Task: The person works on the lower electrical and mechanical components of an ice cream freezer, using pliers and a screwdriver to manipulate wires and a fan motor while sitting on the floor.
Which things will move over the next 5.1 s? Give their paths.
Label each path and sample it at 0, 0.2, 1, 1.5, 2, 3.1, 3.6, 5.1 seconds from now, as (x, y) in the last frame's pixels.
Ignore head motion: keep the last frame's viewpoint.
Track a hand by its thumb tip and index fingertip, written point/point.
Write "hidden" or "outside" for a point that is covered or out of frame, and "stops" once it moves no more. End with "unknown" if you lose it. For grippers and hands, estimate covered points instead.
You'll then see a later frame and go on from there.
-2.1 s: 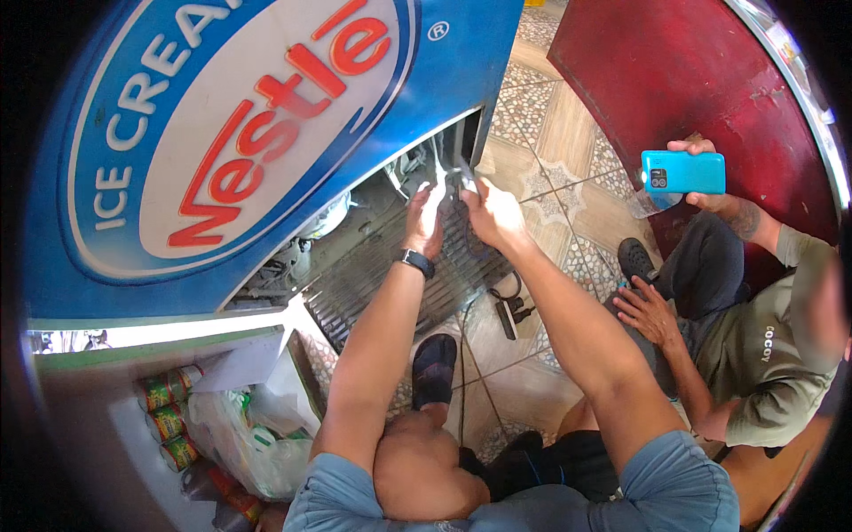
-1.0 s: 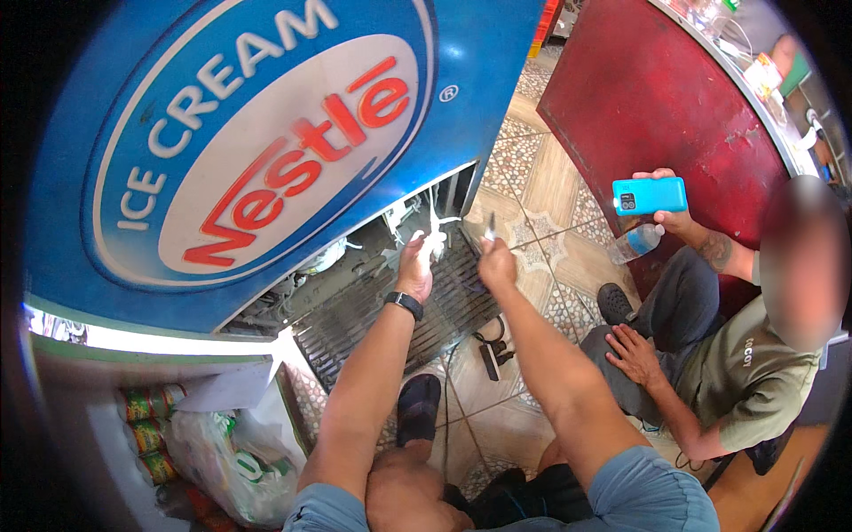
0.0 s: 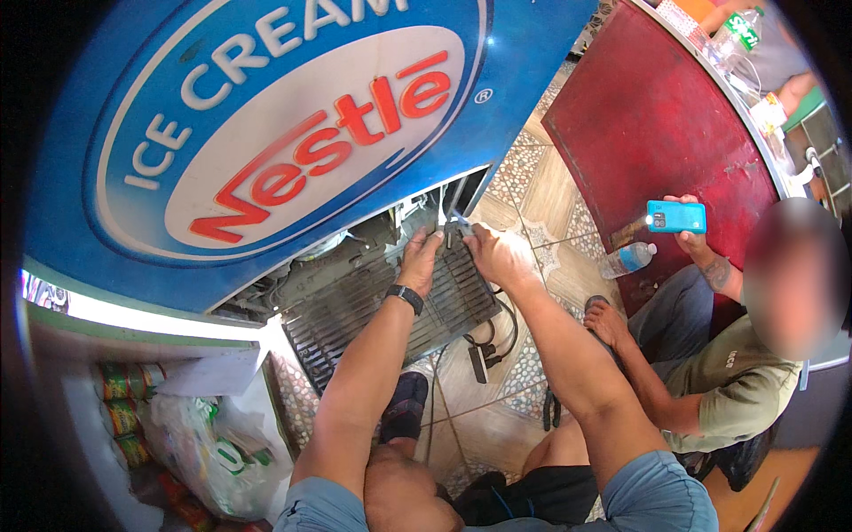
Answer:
blue-handled scissors: (466, 230) (488, 266) (498, 199) (468, 220) (461, 264) (455, 272) (498, 180) (453, 232)
right hand: (472, 240)/(482, 234) (482, 262)/(491, 263) (488, 215)/(488, 206) (479, 222)/(484, 212) (454, 243)/(450, 248) (450, 248)/(446, 246) (487, 208)/(482, 202) (458, 239)/(462, 242)

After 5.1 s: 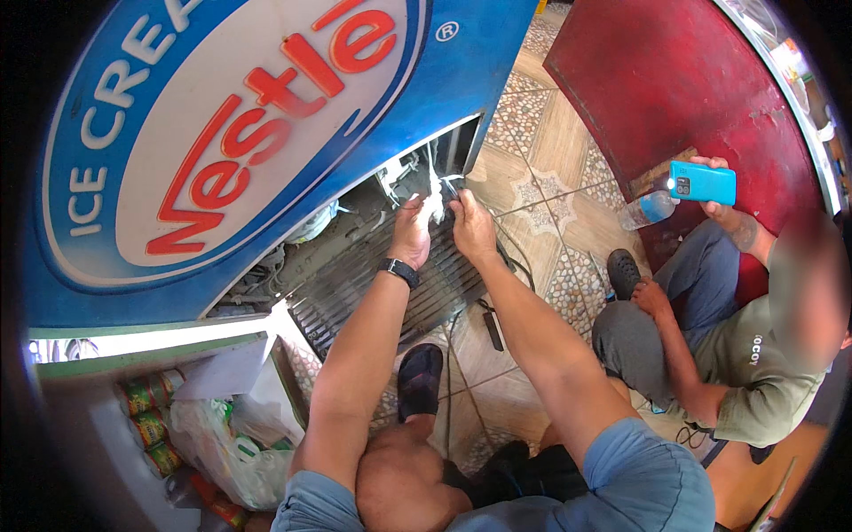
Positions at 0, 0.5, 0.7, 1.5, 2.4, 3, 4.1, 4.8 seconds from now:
blue-handled scissors: (453, 194) (468, 213) (456, 227) (496, 193) (488, 190) (468, 187) (460, 199) (466, 192)
right hand: (458, 201)/(463, 203) (469, 212)/(468, 218) (453, 202)/(445, 207) (486, 177)/(490, 174) (491, 192)/(493, 185) (468, 195)/(472, 187) (461, 207)/(469, 192) (470, 203)/(472, 186)

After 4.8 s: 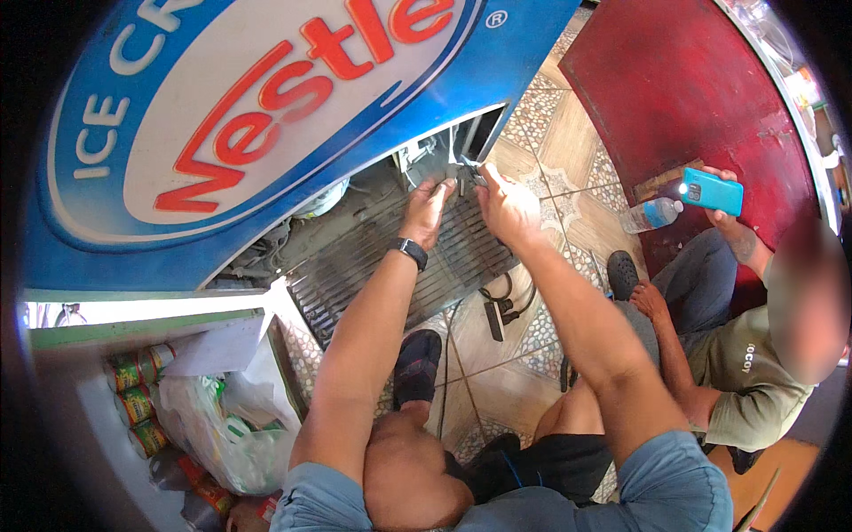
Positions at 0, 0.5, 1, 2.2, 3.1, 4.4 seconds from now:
blue-handled scissors: (478, 180) (467, 187) (499, 166) (485, 223) (489, 260) (464, 173)
white taped wire bundle: (451, 173) (452, 174) (452, 181) (446, 176) (438, 175) (435, 167)
left hand: (449, 177)/(454, 170) (450, 182)/(456, 174) (450, 182)/(455, 176) (447, 182)/(450, 174) (433, 179)/(435, 173) (437, 184)/(437, 178)
right hand: (481, 190)/(484, 175) (467, 195)/(476, 184) (484, 158)/(491, 157) (473, 201)/(475, 200) (474, 224)/(477, 222) (470, 181)/(476, 182)

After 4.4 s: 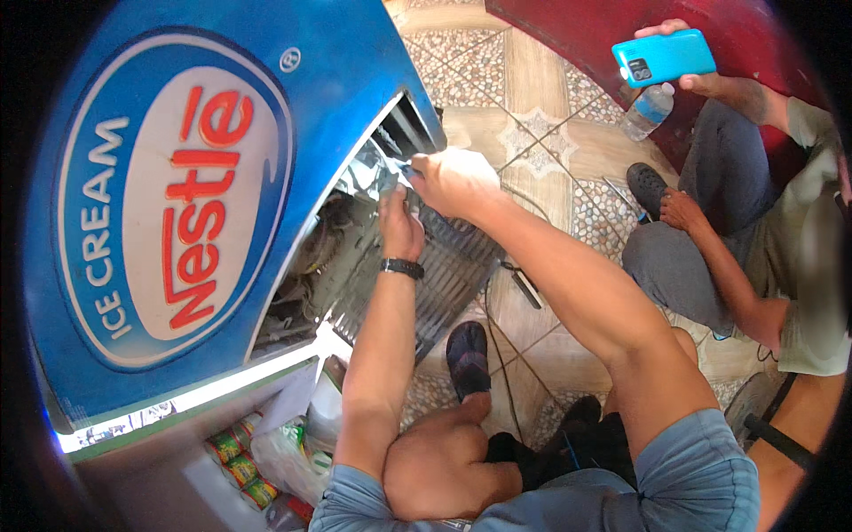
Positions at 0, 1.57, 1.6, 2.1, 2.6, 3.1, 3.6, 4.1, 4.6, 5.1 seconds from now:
blue-handled scissors: (410, 172) (426, 121) (427, 151) (443, 203) (437, 164) (409, 137) (459, 158) (443, 197) (470, 182) (472, 175)
right hand: (418, 177)/(428, 173) (413, 150)/(412, 141) (413, 153)/(412, 143) (421, 181)/(415, 179) (406, 155)/(416, 166) (380, 137)/(398, 152) (429, 147)/(445, 148) (425, 176)/(421, 163) (452, 165)/(451, 158) (471, 185)/(474, 168)

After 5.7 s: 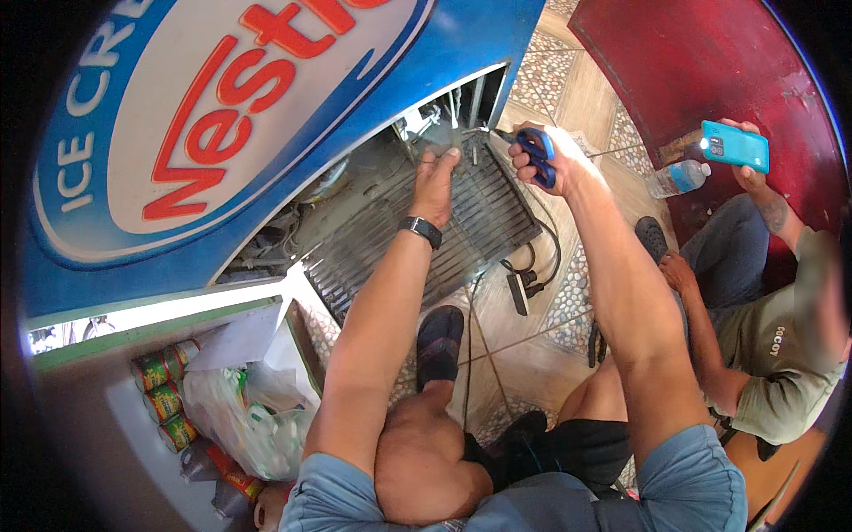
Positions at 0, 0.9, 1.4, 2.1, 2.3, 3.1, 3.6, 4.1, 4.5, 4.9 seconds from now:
blue-handled scissors: (528, 150) (479, 184) (498, 129) (501, 287) (491, 278) (459, 239) (470, 252) (468, 250) (451, 233) (452, 227)
white taped wire bundle: (455, 141) (453, 147) (455, 143) (456, 155) (453, 157) stops
left hand: (454, 150)/(453, 144) (447, 153)/(454, 145) (453, 150)/(453, 145) (453, 169)/(456, 168) (454, 185)/(455, 183) (447, 191)/(451, 183) (450, 186)/(450, 177) (435, 168)/(442, 168) (439, 152)/(441, 158) (437, 153)/(442, 160)
right hand: (508, 126)/(505, 139) (468, 169)/(462, 153) (497, 118)/(494, 113) (494, 271)/(499, 264) (488, 260)/(491, 251) (461, 233)/(463, 220) (470, 251)/(474, 234) (469, 248)/(473, 229) (453, 218)/(460, 197) (455, 223)/(456, 200)

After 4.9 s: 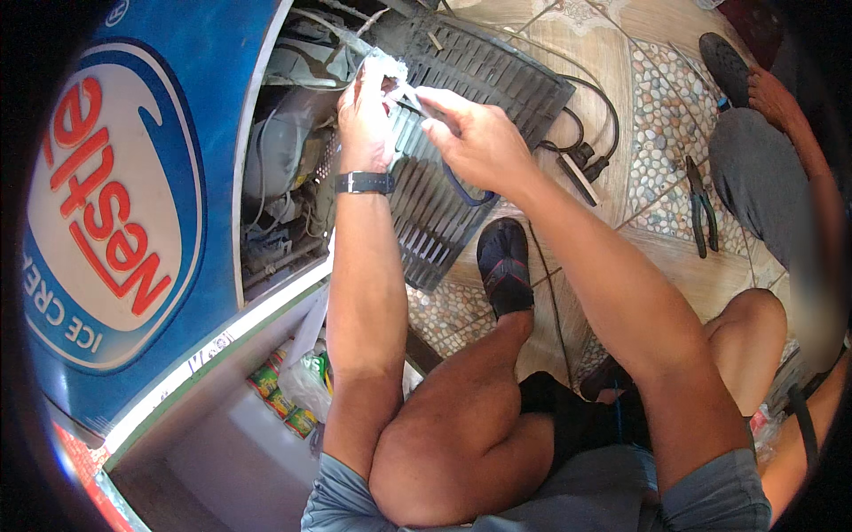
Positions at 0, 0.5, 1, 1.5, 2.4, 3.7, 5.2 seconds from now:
blue-handled scissors: (437, 133) (470, 123) (468, 138) (437, 144) (491, 166) (639, 187) (644, 200)
white taped wire bundle: (379, 63) (386, 61) (390, 62) (387, 63) (380, 64) (346, 70) (346, 70)
left hand: (372, 64)/(390, 65) (380, 65)/(394, 60) (384, 60)/(400, 63) (377, 56)/(401, 62) (389, 63)/(403, 69) (413, 99)/(383, 79) (311, 162)/(322, 163)
right hand: (434, 128)/(429, 98) (440, 102)/(424, 92) (454, 111)/(444, 107) (433, 113)/(431, 103) (477, 156)/(478, 137) (640, 195)/(645, 176) (638, 203)/(649, 183)

